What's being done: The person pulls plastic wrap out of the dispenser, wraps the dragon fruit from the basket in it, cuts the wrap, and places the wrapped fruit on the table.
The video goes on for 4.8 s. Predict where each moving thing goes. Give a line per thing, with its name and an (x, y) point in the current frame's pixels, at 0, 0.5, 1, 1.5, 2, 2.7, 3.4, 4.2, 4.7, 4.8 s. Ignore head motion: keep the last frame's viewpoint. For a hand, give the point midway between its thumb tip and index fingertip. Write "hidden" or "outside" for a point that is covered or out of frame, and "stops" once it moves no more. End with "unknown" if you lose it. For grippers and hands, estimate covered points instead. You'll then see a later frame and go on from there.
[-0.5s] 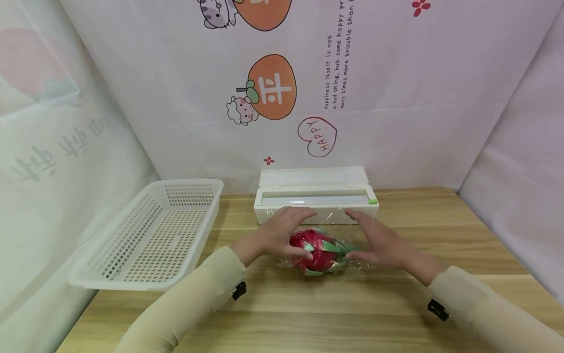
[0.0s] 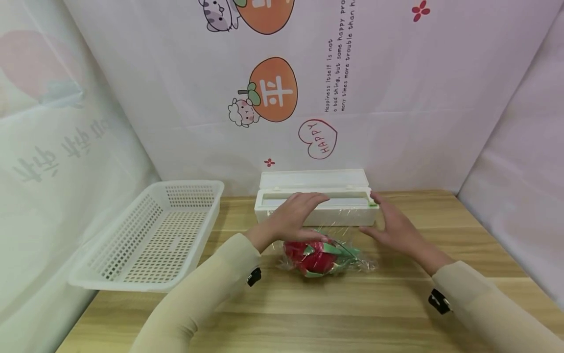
left hand: (333, 218) (354, 205) (370, 204) (385, 208) (381, 208) (380, 207) (376, 205) stops

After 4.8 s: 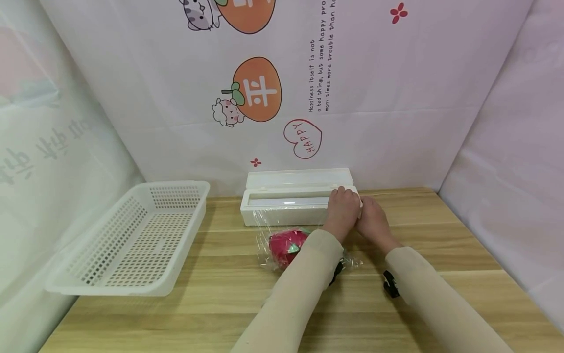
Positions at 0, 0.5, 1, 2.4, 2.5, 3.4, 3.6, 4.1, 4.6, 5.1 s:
left hand: (359, 202) (357, 202) (355, 201) (350, 202) (348, 203) (341, 203) (340, 202) (333, 202) (326, 203) (325, 203)

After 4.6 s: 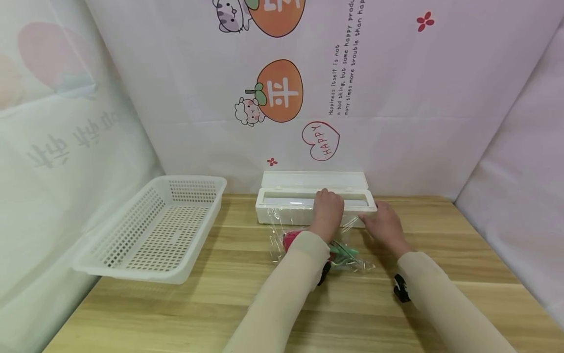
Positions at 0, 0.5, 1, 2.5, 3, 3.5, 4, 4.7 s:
left hand: (341, 206) (339, 206) (327, 205) (316, 203) (305, 202) (291, 202) (287, 201) (274, 201)

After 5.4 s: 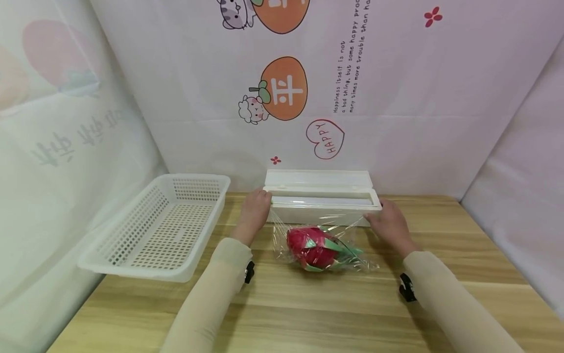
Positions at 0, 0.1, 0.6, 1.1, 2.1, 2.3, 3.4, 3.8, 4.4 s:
left hand: (270, 200) (268, 201) (265, 200) (264, 200) (267, 208) (272, 210) (276, 218) stops

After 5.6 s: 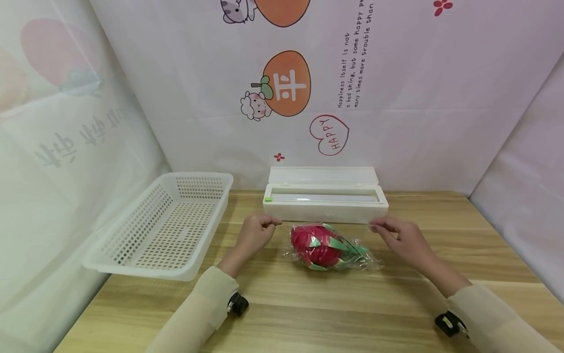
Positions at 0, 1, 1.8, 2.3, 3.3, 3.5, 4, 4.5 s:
clear plastic wrap sheet: (326, 236) (325, 244) stops
left hand: (282, 224) (283, 228) (290, 232) (298, 225) (311, 248) (312, 246) (313, 246) (326, 250)
right hand: (379, 226) (372, 260) (362, 264) (359, 246) (350, 251) stops

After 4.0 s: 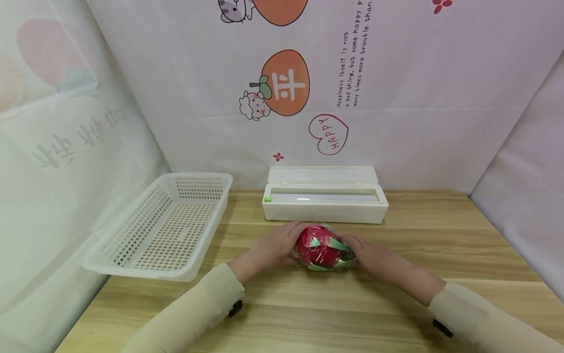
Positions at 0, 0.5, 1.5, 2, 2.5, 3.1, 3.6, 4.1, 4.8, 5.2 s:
left hand: (313, 246) (325, 250) (320, 246) (310, 239) (306, 242) (304, 237) (307, 238) (306, 234) (308, 231) (305, 230)

